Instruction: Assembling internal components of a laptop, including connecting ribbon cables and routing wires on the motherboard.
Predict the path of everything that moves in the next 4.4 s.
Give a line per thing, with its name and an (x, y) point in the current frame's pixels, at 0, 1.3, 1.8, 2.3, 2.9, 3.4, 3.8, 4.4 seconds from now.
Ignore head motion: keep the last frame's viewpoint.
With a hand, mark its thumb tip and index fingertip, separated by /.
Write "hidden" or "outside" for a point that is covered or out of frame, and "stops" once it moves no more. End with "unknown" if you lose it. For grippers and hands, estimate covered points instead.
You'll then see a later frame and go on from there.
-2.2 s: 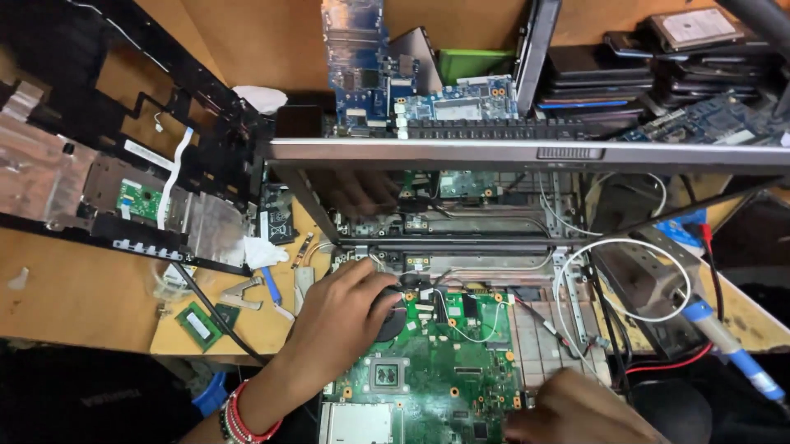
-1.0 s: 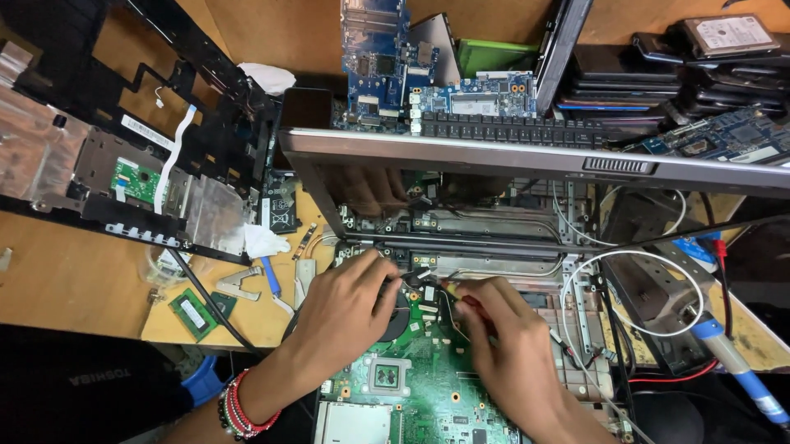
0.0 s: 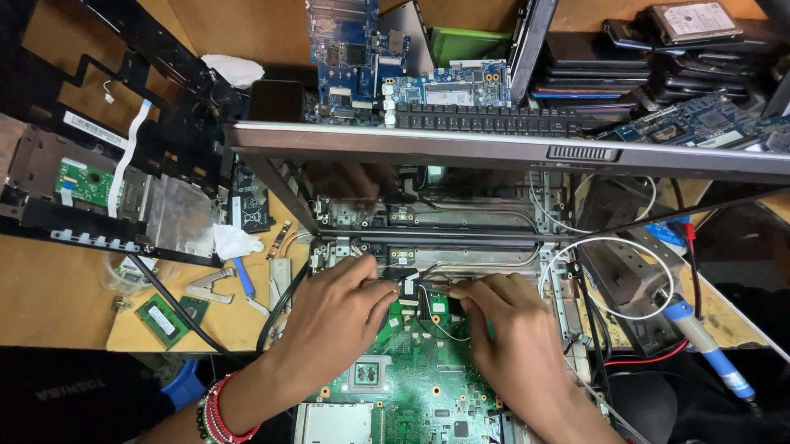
red and yellow screwdriver: (454, 291) (468, 288) (472, 286) (468, 289) (468, 291) (467, 289) (470, 295) (457, 309)
thin white antenna wire: (444, 333) (444, 333) (444, 333) (443, 308) (435, 299) (433, 305) (431, 317) (427, 351)
left hand: (394, 297)/(392, 293) (392, 279)/(382, 287) (436, 345)/(426, 269) (400, 282)/(422, 278) (398, 271)/(415, 271) (401, 268)/(413, 273) (400, 281)/(406, 277) (375, 296)/(378, 278)
right hand: (476, 305)/(454, 291) (475, 297)/(459, 279) (479, 297)/(463, 279) (472, 299)/(459, 279) (458, 291)/(456, 280) (449, 298)/(446, 286) (447, 305)/(443, 301) (454, 317)/(445, 316)

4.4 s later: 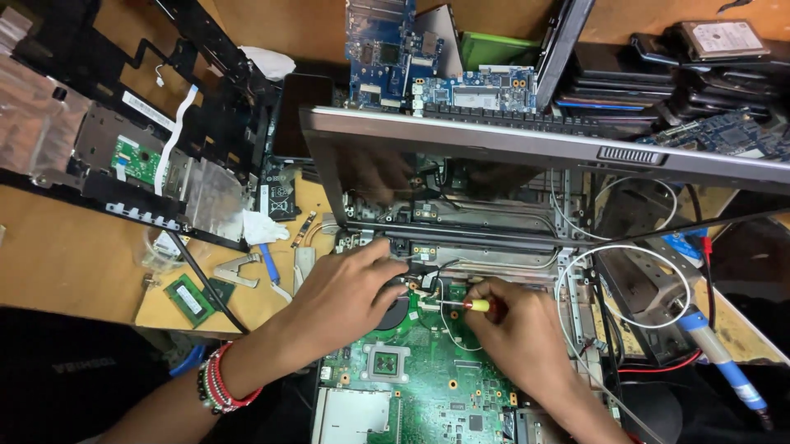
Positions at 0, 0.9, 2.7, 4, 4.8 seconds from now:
red and yellow screwdriver: (479, 305) (490, 312) hidden (530, 340) (470, 327)
black display cable with connectors: (417, 279) (399, 266) (411, 284) stops
left hand: (402, 286)/(404, 270) (385, 271)/(381, 271) (394, 288)/(403, 281) (394, 276)/(402, 274) (388, 405)/(388, 383)
right hand: (476, 312)/(466, 311) (464, 316)/(457, 320) (485, 412)/(488, 387) (516, 344)/(511, 325) (486, 326)/(474, 284)

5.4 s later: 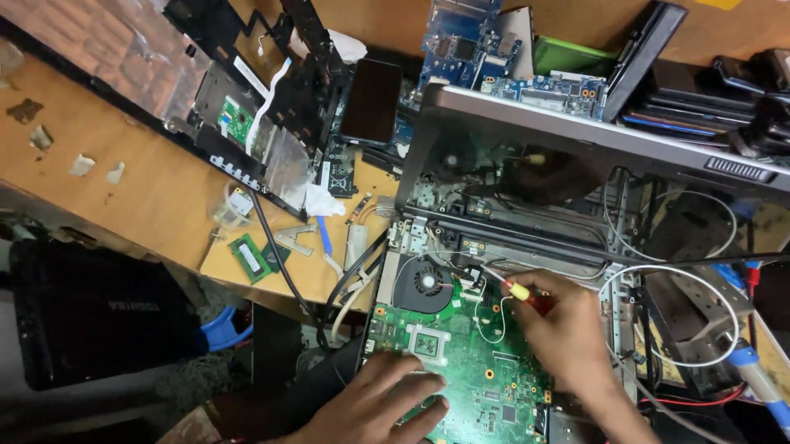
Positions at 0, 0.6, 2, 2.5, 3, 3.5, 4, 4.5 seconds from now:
red and yellow screwdriver: (518, 291) (522, 268) (497, 257) (501, 261) (503, 269) (499, 275) (545, 376) (572, 381)
black display cable with connectors: (464, 273) (464, 273) (460, 254) (464, 257) (462, 253) (459, 258) (468, 255) (468, 255)
left hand: (444, 441)/(440, 403) outside/(426, 417) (440, 424)/(420, 414) outside/(419, 403) (334, 377)/(333, 384) (367, 383)/(377, 363) (373, 369)/(380, 339) (371, 356)/(368, 303)
right hand: (516, 303)/(504, 285) (499, 274)/(494, 280) (478, 264)/(489, 291) (479, 267)/(489, 291) (480, 274)/(479, 281) (480, 282)/(476, 271) (543, 367)/(544, 320) (549, 375)/(562, 337)

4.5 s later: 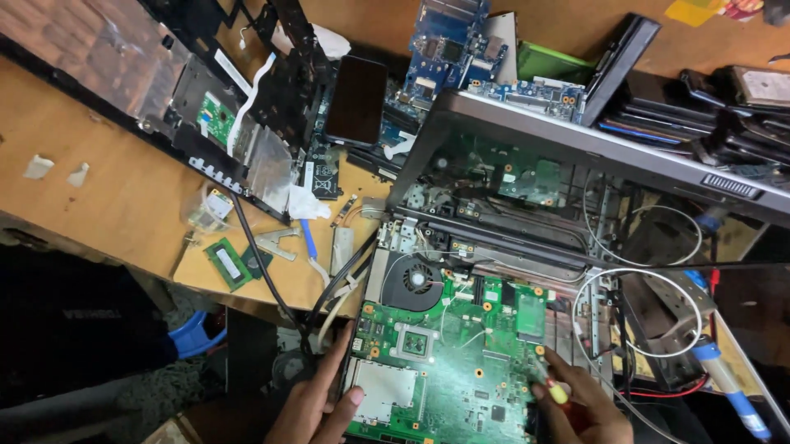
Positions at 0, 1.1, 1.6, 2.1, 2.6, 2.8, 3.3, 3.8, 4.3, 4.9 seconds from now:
red and yellow screwdriver: (557, 393) (523, 383) (534, 391) (540, 393) (540, 396) (532, 395) (521, 398) (523, 400) (508, 387) (505, 402)
left hand: (358, 378)/(353, 320) (359, 384)/(348, 324) (440, 343)/(448, 295) (454, 272)/(484, 275) (450, 263)/(468, 272) (458, 267)/(463, 274) (456, 276)/(461, 273) (424, 299)/(465, 284) (394, 325)/(429, 307) (399, 335)/(409, 312)
right hand: (534, 388)/(546, 349) (528, 394)/(532, 346) (540, 402)/(538, 354) (544, 399)/(539, 352) (548, 395)/(530, 356) (545, 397)/(525, 355) (533, 402)/(518, 353) (534, 404)/(523, 357) (525, 383)/(504, 349) (530, 392)/(501, 358)

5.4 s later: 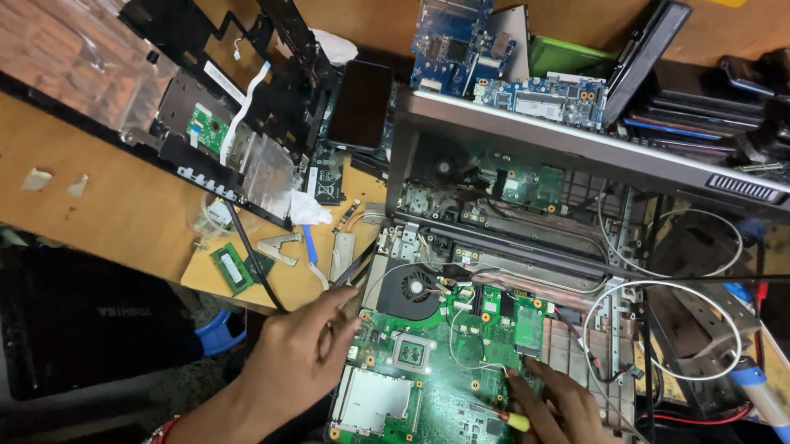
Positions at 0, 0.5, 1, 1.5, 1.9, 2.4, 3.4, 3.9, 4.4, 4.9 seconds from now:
red and yellow screwdriver: (516, 421) (512, 428) (515, 429) outside outside outside outside outside outside outside
open laptop with exposed green motherboard: (485, 314) (485, 314) (485, 314) (483, 315) (487, 314) (482, 314) (474, 314) (470, 312) stops
left hand: (356, 325)/(357, 291) (360, 336)/(385, 279) (360, 336)/(381, 283) (377, 400)/(358, 352) (383, 407)/(375, 368) outside outside (446, 443)/outside outside outside
right hand: (530, 410)/(506, 373) (515, 413)/(501, 376) (538, 415)/(506, 379) outside outside outside outside outside outside outside/(613, 443)

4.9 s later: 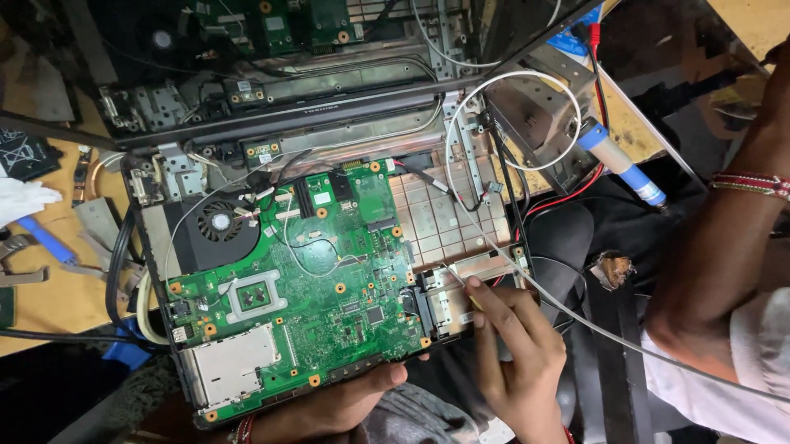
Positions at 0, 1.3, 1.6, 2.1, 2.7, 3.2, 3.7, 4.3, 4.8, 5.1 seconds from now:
red and yellow screwdriver: (475, 301) (499, 346) (484, 357) (474, 360) (474, 343) (478, 336) (471, 351) (494, 314) (498, 305) (499, 306)
left hand: (399, 367)/(428, 345) (404, 378)/(431, 326) (402, 375)/(434, 334) (401, 374)/(434, 339) (402, 364)/(437, 349) (403, 370)/(421, 354) (414, 364)/(451, 320) (413, 361)/(429, 337) (414, 361)/(430, 335) (415, 362)/(433, 329)
right hand: (483, 314)/(472, 283) (476, 340)/(479, 327) (471, 357)/(462, 334) (462, 356)/(452, 339) (465, 350)/(458, 338) (477, 347)/(467, 329) (462, 350)/(453, 338) (490, 318)/(481, 296) (498, 310)/(482, 291) (506, 311)/(489, 289)

